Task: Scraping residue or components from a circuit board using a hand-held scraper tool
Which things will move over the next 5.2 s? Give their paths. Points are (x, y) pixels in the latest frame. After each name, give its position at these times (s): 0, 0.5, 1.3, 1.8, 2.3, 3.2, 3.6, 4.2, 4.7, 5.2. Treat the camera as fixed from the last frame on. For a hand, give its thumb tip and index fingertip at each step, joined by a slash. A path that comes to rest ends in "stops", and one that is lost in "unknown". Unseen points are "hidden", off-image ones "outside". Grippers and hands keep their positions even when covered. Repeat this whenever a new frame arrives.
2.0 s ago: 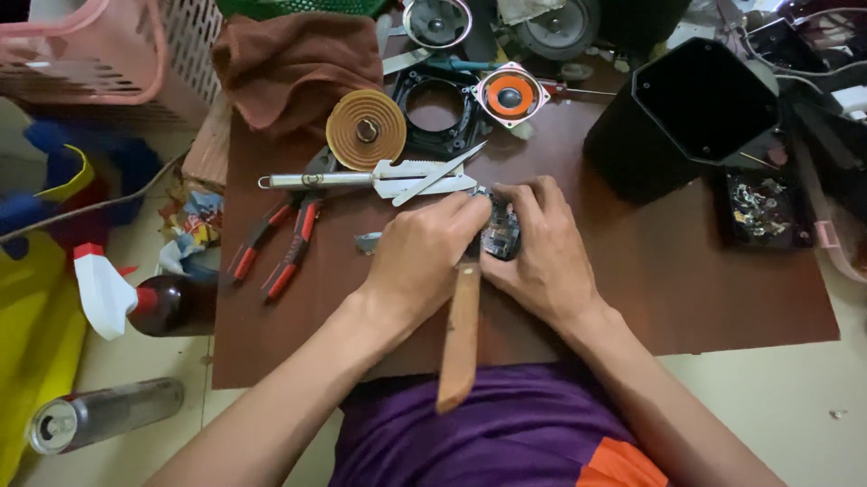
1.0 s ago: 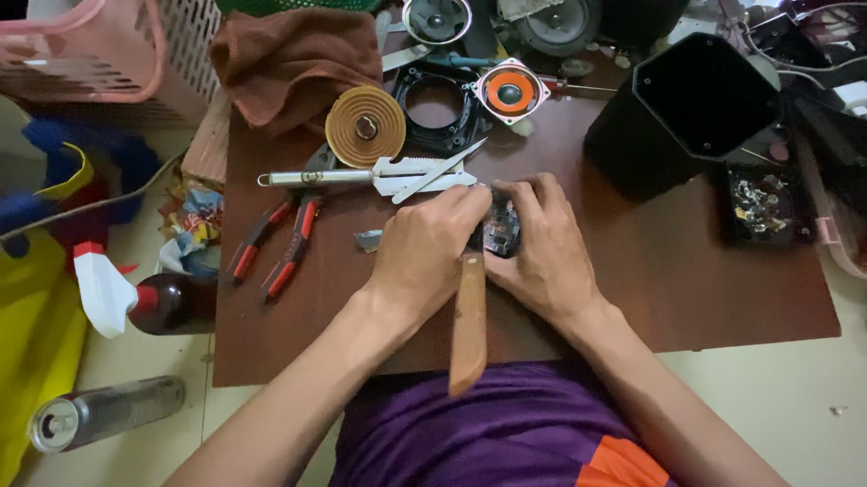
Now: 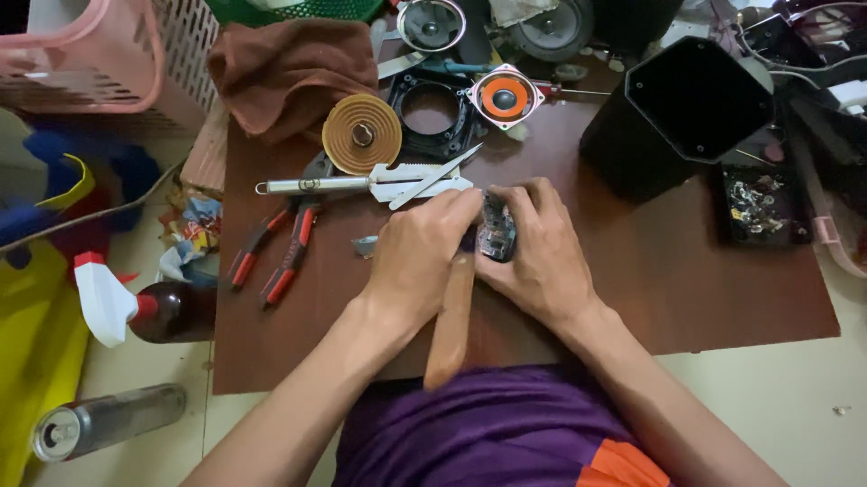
wooden-handled knife: (458, 291) (455, 298) (450, 301) (457, 295) (460, 292) (464, 287) (467, 294) (478, 306) (364, 230) (370, 256)
left hand: (456, 249)/(470, 226) (455, 243)/(470, 228) (460, 227)/(470, 232) (460, 230)/(472, 226) (457, 253)/(470, 225) (461, 235)/(473, 224) (460, 237)/(472, 224) (469, 235)/(478, 225) (454, 217)/(459, 205) (450, 226)/(459, 222)

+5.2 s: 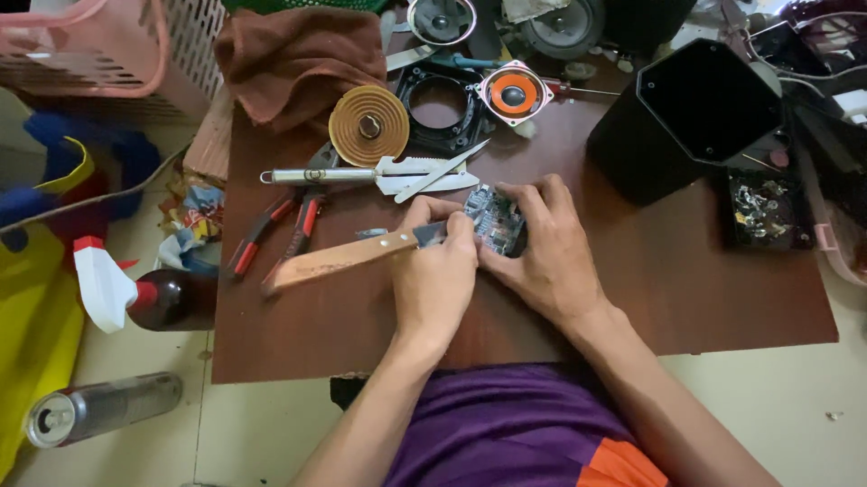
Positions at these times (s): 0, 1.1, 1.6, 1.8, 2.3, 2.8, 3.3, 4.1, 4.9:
wooden-handled knife: (377, 248) (380, 231) (390, 236) (396, 230) (394, 234) (388, 227) (385, 229) (390, 221) (371, 196)
left hand: (458, 220)/(466, 216) (454, 211)/(462, 204) (454, 209)/(460, 206) (452, 204)/(463, 200) (457, 206)/(462, 202) (471, 193)/(461, 229) (467, 201)/(484, 247) (459, 203)/(475, 263) (460, 190)/(465, 250)

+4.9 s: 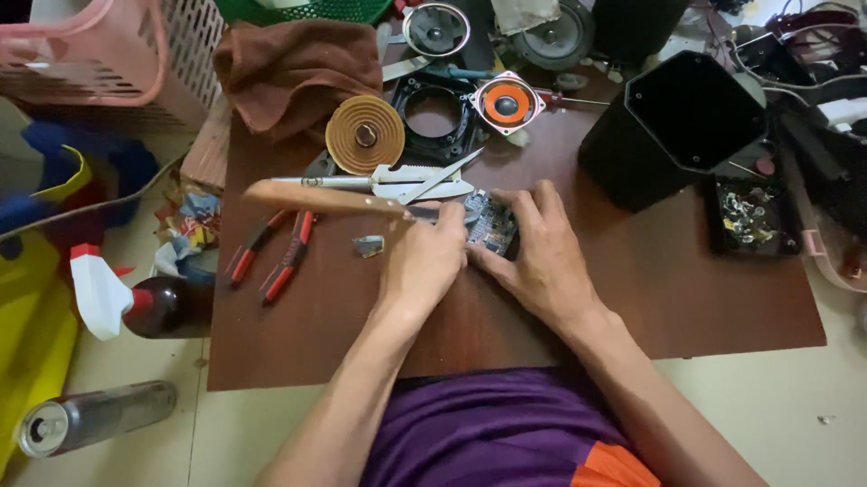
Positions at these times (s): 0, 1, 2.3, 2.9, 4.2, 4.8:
wooden-handled knife: (368, 204) (358, 231) (357, 203) stops
small circuit board: (489, 223) (482, 222) (483, 206) stops
left hand: (457, 198)/(462, 257) (455, 213)/(451, 261) (456, 206)/(462, 237) (455, 198)/(463, 225) (451, 196)/(457, 220) (450, 200)/(454, 227)
right hand: (474, 252)/(494, 197) (465, 255)/(487, 192) (460, 241)/(504, 181) (467, 234)/(502, 181) stops

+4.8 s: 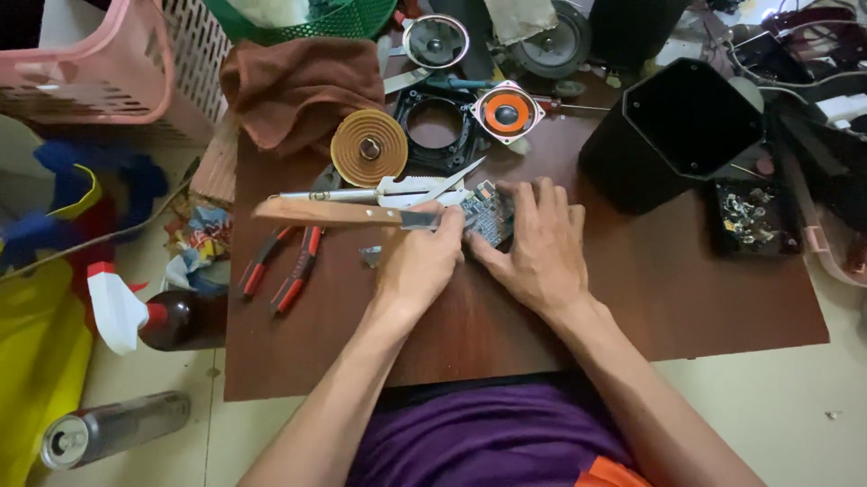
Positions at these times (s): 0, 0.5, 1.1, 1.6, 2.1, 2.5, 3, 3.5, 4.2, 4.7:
wooden-handled knife: (366, 214) (362, 214) (371, 209) (356, 210) (366, 224) (368, 216) (368, 204) (376, 207) (375, 222) (419, 240)
small circuit board: (486, 215) (484, 215) (487, 213) (484, 213) (486, 215) (487, 214) (487, 215) (488, 212) (499, 226) (504, 210)
left hand: (453, 211)/(458, 236) (460, 208)/(463, 238) (461, 203)/(465, 231) (453, 207)/(457, 235) (451, 209)/(460, 235) (457, 206)/(465, 231) (458, 204)/(460, 227) (456, 200)/(464, 226) (483, 237)/(471, 221) (485, 213)/(485, 210)
right hand: (469, 242)/(503, 193) (466, 241)/(499, 192) (468, 243)/(500, 191) (465, 241)/(501, 191) (468, 242)/(501, 191) (464, 238)/(502, 192) (467, 243)/(499, 191) (467, 239)/(503, 191) (488, 263)/(498, 196) (483, 241)/(513, 178)

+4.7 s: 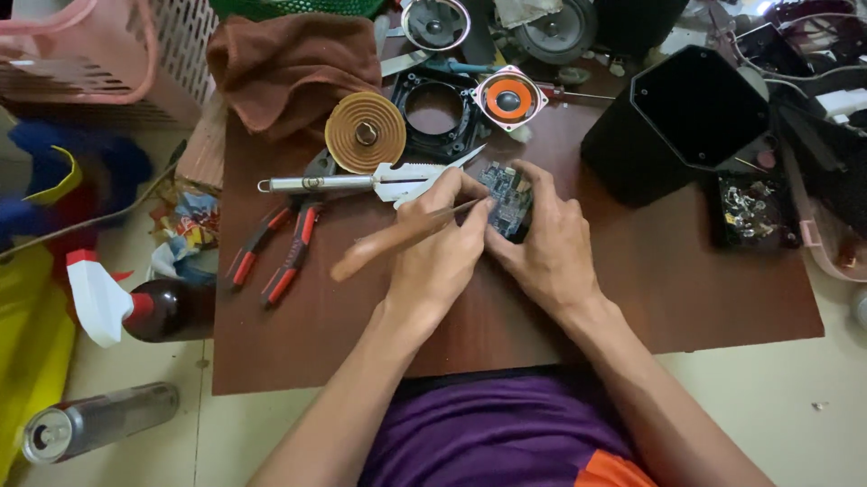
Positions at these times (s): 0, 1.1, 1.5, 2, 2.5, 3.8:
wooden-handled knife: (417, 229) (444, 264) (486, 298) (457, 277) (479, 267) (453, 265)
left hand: (487, 202)/(486, 198) (507, 206)/(494, 207) (515, 208)/(506, 216) (505, 203)/(496, 205) (511, 208)/(502, 212) (501, 198)/(487, 201)
right hand: (483, 231)/(515, 166) (480, 230)/(520, 172) (498, 222)/(523, 171) (484, 231)/(521, 170) (490, 227)/(523, 169) (488, 225)/(520, 169)

